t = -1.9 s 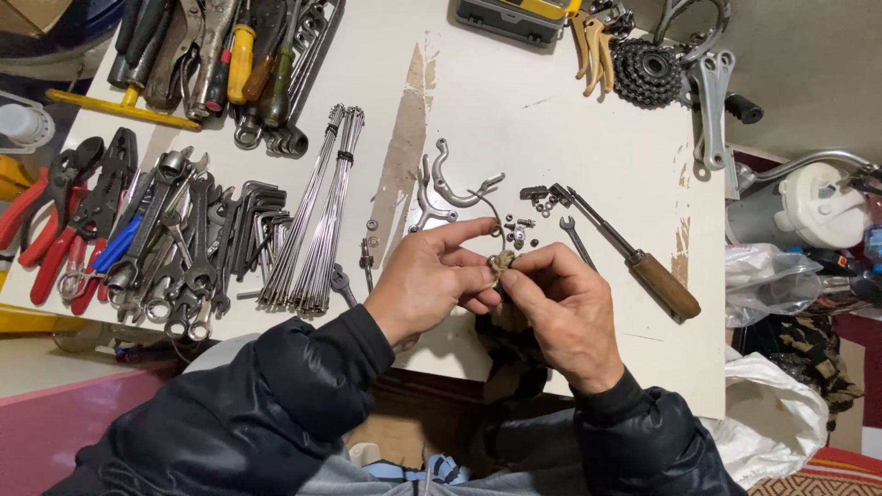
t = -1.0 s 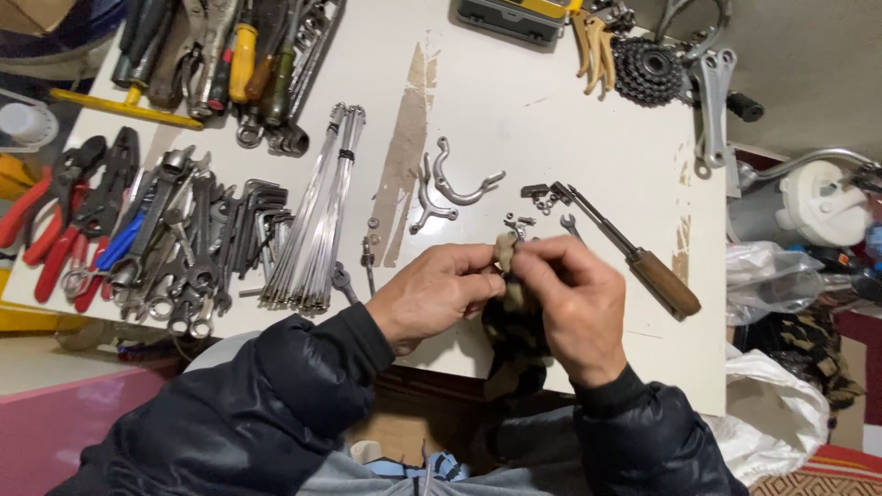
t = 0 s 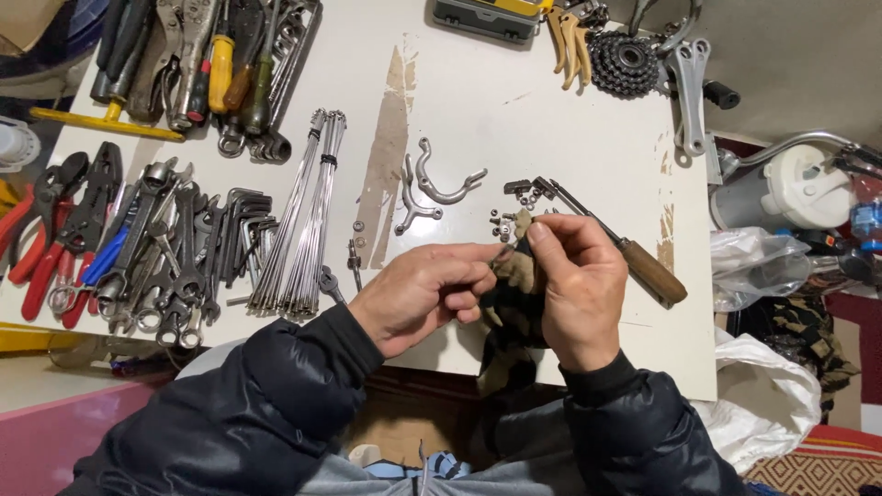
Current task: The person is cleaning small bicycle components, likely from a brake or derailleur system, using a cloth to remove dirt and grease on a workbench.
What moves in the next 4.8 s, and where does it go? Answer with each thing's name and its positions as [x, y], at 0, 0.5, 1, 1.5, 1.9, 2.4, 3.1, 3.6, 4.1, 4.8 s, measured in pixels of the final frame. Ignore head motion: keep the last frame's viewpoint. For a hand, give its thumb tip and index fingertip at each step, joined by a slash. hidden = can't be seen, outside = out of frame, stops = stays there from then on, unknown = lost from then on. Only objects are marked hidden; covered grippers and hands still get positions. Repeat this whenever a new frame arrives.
camouflage cloth: [513, 306] [502, 304] [504, 304] [511, 299] [508, 295] [515, 288] [514, 294] [504, 314] stops
coiled wire brake spring: [507, 249] [493, 245] [499, 245] [497, 235] [496, 239] [491, 241] [480, 236] [475, 253] [488, 256] [484, 252]
left hand: [480, 275]/[509, 255] [481, 263]/[506, 242] [482, 264]/[503, 245] [466, 253]/[495, 245] [481, 258]/[490, 264] [472, 256]/[489, 255] [471, 247]/[485, 251] [474, 258]/[484, 284] [470, 263]/[489, 259] [468, 253]/[484, 256]
right hand: [537, 222]/[536, 217] [516, 236]/[518, 228] [521, 227]/[521, 219] [530, 220]/[532, 216] [524, 221]/[525, 215] [550, 211]/[567, 196] [555, 216]/[554, 207] [484, 251]/[478, 228] [511, 248]/[505, 251] [518, 249]/[517, 276]

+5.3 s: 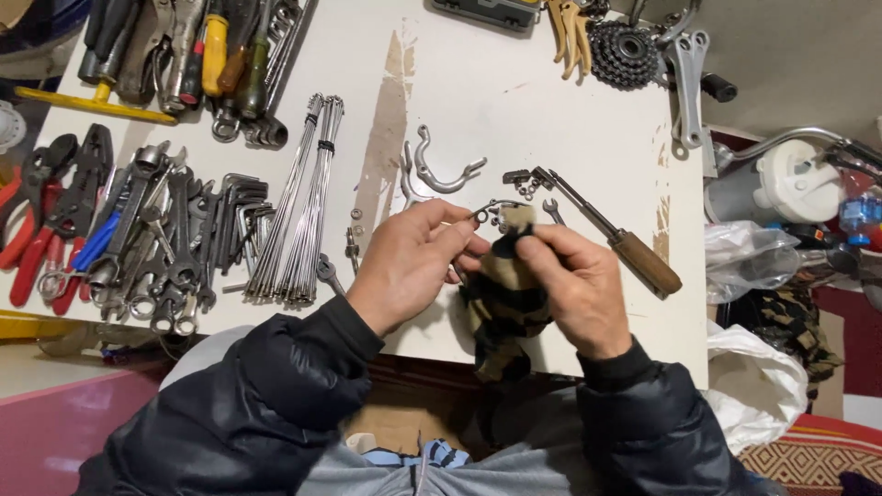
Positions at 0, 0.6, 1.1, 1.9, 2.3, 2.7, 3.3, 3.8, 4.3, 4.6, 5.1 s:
camouflage cloth: [504, 292] [503, 309] [507, 306] [513, 292] [492, 316] [489, 316] [512, 289] [502, 317] [509, 310] [499, 316] [521, 272]
coiled wire brake spring: [484, 216] [499, 246] [504, 254] [506, 243] [496, 222] [482, 239] [481, 248] [502, 251] [509, 262] [498, 247] [492, 227]
left hand: [467, 226]/[472, 220] [494, 254]/[500, 247] [500, 258]/[507, 261] [501, 250]/[506, 254] [495, 235]/[489, 226] [463, 183]/[485, 244] [479, 253]/[482, 259] [499, 254]/[505, 263] [506, 266]/[507, 282] [497, 245]/[504, 258] [486, 234]/[495, 238]
right hand: [522, 236]/[512, 236] [512, 234]/[507, 235] [518, 241]/[508, 235] [540, 226]/[543, 214] [487, 275]/[494, 265] [496, 274]/[494, 261] [548, 229]/[547, 219] [511, 248]/[529, 234] [530, 232]/[522, 234] [519, 231]/[511, 232] [582, 202]/[579, 210]

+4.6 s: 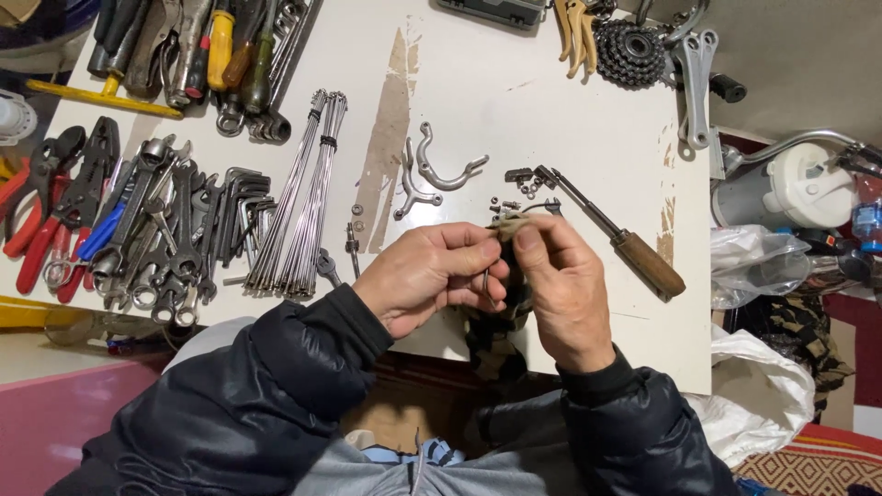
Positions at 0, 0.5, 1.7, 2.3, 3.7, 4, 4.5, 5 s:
camouflage cloth: [500, 311] [522, 269] [504, 303] [505, 299] [508, 288] [493, 300] [514, 267] [486, 252]
coiled wire brake spring: [500, 242] [495, 223] [508, 256] [505, 252] [493, 224] [489, 222] [489, 225] [497, 262]
left hand: [499, 241]/[506, 254] [488, 230]/[498, 235] [504, 245]/[507, 262] [505, 254]/[510, 267] [487, 234]/[499, 244] [484, 234]/[496, 244] [484, 232]/[494, 245] [500, 260]/[511, 267]
right hand: [521, 227]/[513, 228] [585, 199]/[582, 207] [524, 230]/[524, 221] [514, 246]/[525, 239] [535, 237]/[540, 225] [480, 292]/[492, 240] [569, 244]/[562, 236] [511, 258]/[515, 249]

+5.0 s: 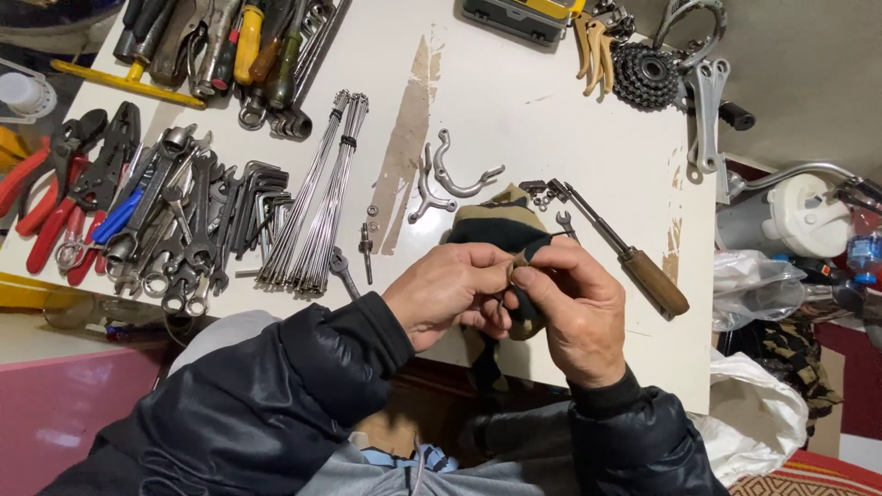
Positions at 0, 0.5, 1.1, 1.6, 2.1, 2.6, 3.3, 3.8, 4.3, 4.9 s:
camouflage cloth: [503, 262] [504, 265] [507, 271] [528, 290] [522, 279] [521, 281] [519, 280] [505, 279] [512, 286] [513, 289]
coiled wire brake spring: [513, 273] [524, 270] [527, 259] [539, 262] [527, 258] [532, 253] [536, 242] [519, 237] [523, 244] [523, 246]
left hand: [515, 271]/[525, 279] [523, 280]/[526, 296] [535, 280]/[534, 292] [532, 285]/[542, 284] [518, 284]/[525, 236] [520, 291]/[535, 230] [513, 276]/[540, 221] [499, 279]/[522, 220] [503, 277]/[527, 226] [509, 282]/[531, 231]
right hand: [527, 270]/[532, 261] [537, 263]/[543, 261] [535, 260]/[525, 261] [554, 246]/[560, 231] [536, 259]/[546, 235] [533, 262]/[558, 245] [538, 249]/[564, 234] [519, 260]/[523, 238] [532, 256]/[540, 245] [533, 246]/[537, 234]

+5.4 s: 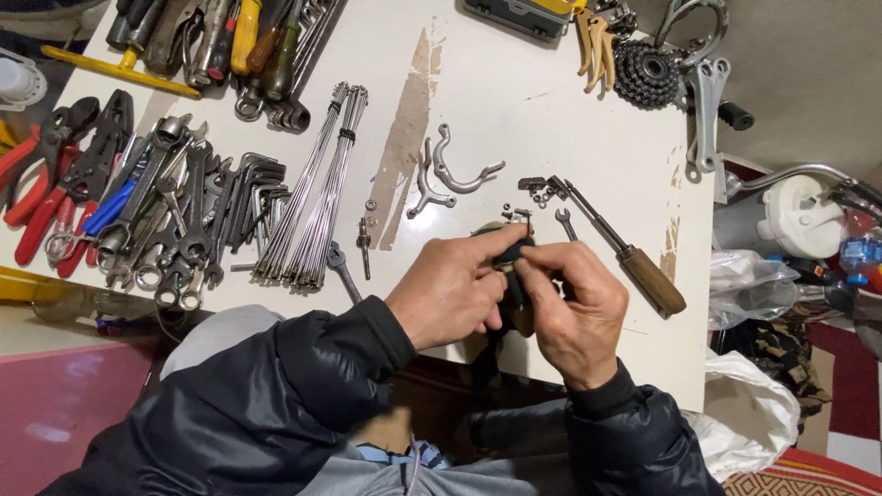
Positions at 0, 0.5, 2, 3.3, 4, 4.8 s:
camouflage cloth: [510, 292] [510, 293] [531, 282] [506, 307] stops
coiled wire brake spring: [522, 245] [520, 246] [517, 224] [509, 258] [516, 249] [523, 244]
left hand: [495, 277]/[519, 230] [499, 278]/[520, 228] [503, 265]/[524, 217] [495, 261]/[531, 239] [502, 251]/[539, 266] [502, 236]/[523, 246]
right hand: [525, 258]/[523, 250] [522, 259]/[522, 251] [585, 234]/[587, 223] [524, 258]/[525, 242] [541, 246]/[538, 238] [552, 254]/[545, 254]

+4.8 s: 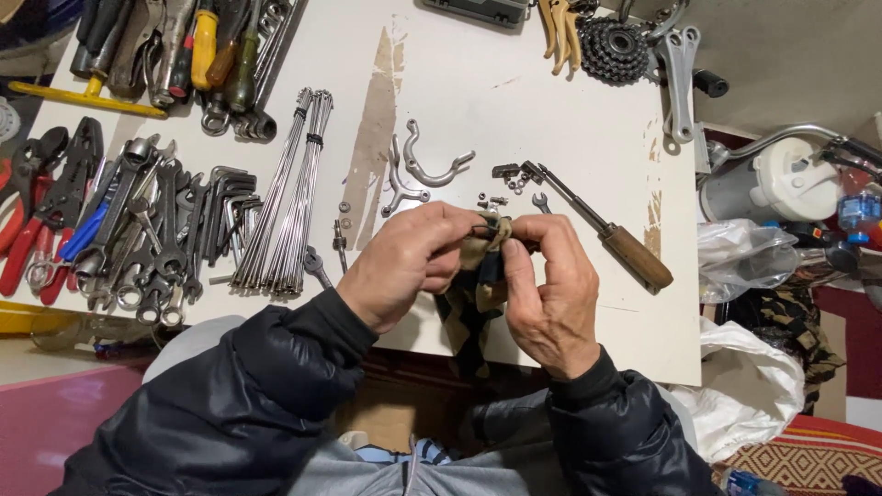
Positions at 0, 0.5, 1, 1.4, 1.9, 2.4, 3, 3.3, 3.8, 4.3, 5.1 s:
camouflage cloth: [473, 287] [478, 287] [480, 294] [489, 274] [468, 263] [474, 292] [480, 277] [478, 278] [476, 274] [490, 269] [509, 272]
coiled wire brake spring: [487, 227] [484, 243] [483, 236] [474, 199] [485, 234] [482, 238] [488, 238] [486, 240] [487, 241] [493, 235] [488, 211]
left hand: [464, 221]/[488, 230] [473, 243]/[482, 254] [459, 251]/[479, 257] [449, 225]/[472, 228] [486, 251]/[497, 263] [468, 235]/[485, 250] [484, 254]/[493, 267] [479, 252]/[491, 260] [485, 247]/[493, 264] [485, 250]/[508, 234] [465, 244]/[485, 226]
right hand: [517, 235]/[510, 235] [502, 238]/[496, 240] [524, 230]/[510, 238] [558, 211]/[547, 206] [504, 227]/[510, 216] [503, 242]/[499, 236] [508, 229]/[509, 219] [497, 238]/[499, 226] [492, 237]/[498, 226] [524, 221]/[532, 210] [565, 220]/[582, 208]

